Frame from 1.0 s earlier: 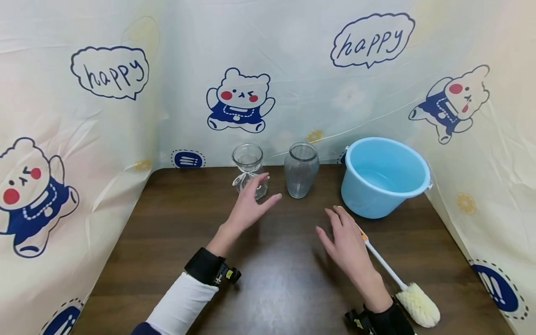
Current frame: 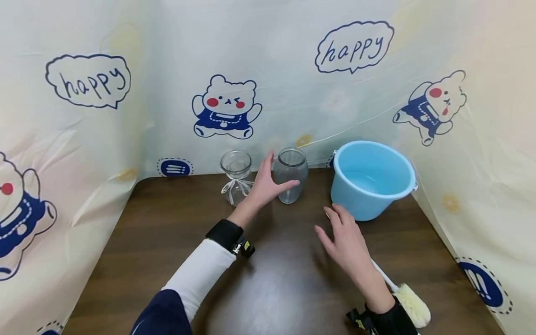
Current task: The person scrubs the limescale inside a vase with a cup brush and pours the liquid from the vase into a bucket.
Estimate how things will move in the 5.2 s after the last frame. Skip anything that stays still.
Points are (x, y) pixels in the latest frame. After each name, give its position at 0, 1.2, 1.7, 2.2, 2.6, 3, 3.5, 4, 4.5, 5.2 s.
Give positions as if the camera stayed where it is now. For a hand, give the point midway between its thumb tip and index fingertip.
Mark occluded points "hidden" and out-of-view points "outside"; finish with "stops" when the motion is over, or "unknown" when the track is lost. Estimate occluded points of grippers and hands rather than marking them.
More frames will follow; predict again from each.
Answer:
gray ribbed glass vase: (291, 175) (279, 192) (270, 220) (269, 230) (269, 233) stops
white and orange cup brush: (381, 272) (381, 272) (381, 272) (381, 272) (381, 272) (381, 272) (381, 272) (381, 272) (366, 256) (359, 251)
left hand: (277, 164) (273, 181) (265, 211) (263, 224) (263, 227) (261, 228) (222, 216) (200, 222) (200, 226) (204, 223)
right hand: (314, 219) (313, 225) (306, 227) (302, 229) (300, 231) (299, 231) (316, 224) (340, 235) (347, 243) (335, 233)

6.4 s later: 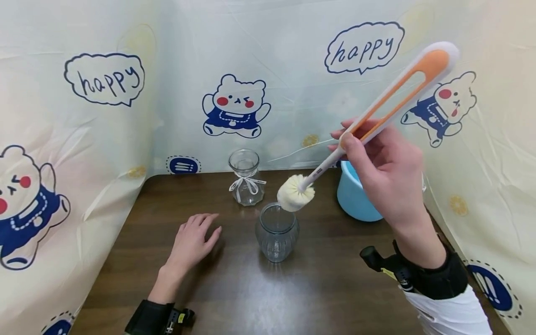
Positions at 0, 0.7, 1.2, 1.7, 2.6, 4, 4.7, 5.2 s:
white and orange cup brush: (342, 151) (293, 180) (283, 201) (280, 213) (268, 209) stops
left hand: (211, 223) (211, 224) (211, 226) (211, 227) (212, 226) (241, 218) (268, 218) (271, 217)
right hand: (335, 133) (277, 170) (270, 195) (269, 203) (291, 192) (293, 185) (261, 188) (252, 199)

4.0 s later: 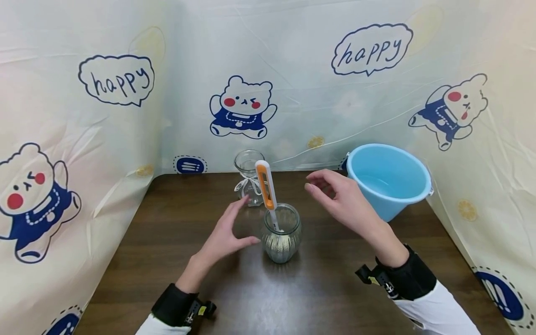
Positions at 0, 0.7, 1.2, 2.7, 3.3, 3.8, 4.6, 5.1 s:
white and orange cup brush: (272, 210) (272, 210) (272, 210) (282, 211) (281, 214) (274, 204) (283, 199) (286, 195)
left hand: (245, 218) (273, 218) (276, 218) (279, 222) stops
right hand: (298, 186) (266, 188) (257, 199) (271, 193) (271, 190) (259, 189) (272, 183) (274, 179)

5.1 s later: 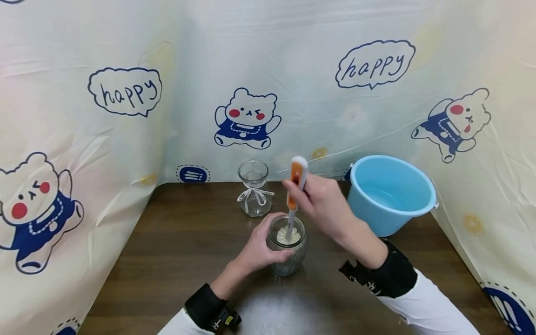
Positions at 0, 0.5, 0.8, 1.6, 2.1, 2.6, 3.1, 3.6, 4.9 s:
white and orange cup brush: (292, 207) (291, 225) (300, 211) (295, 215) (288, 226) (286, 223) (294, 210) (285, 225) (296, 220)
right hand: (279, 191) (278, 210) (288, 196) (282, 199) (280, 214) (275, 204) (286, 192) (274, 210) (286, 203)

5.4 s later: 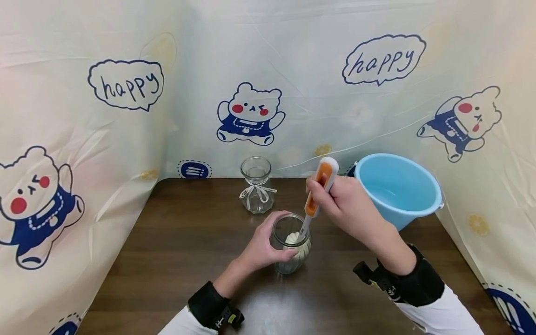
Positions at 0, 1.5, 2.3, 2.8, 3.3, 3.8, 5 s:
white and orange cup brush: (310, 212) (300, 218) (300, 214) (299, 217) (296, 227) (309, 217) (298, 228)
right hand: (298, 193) (292, 199) (293, 194) (292, 195) (289, 205) (303, 201) (288, 213)

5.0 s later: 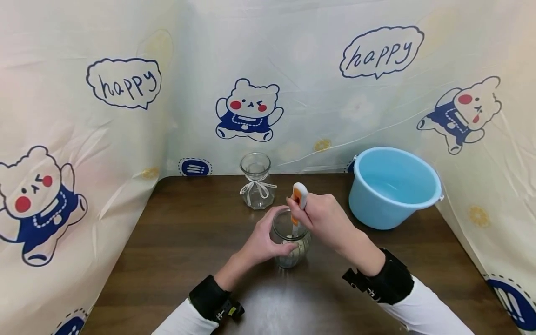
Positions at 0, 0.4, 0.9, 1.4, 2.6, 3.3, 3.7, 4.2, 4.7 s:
white and orange cup brush: (296, 222) (308, 206) (295, 216) (297, 216) (304, 201) (301, 209) (302, 208) (297, 215) (288, 228)
right hand: (285, 208) (298, 190) (286, 201) (283, 200) (299, 179) (297, 186) (297, 187) (288, 195) (277, 213)

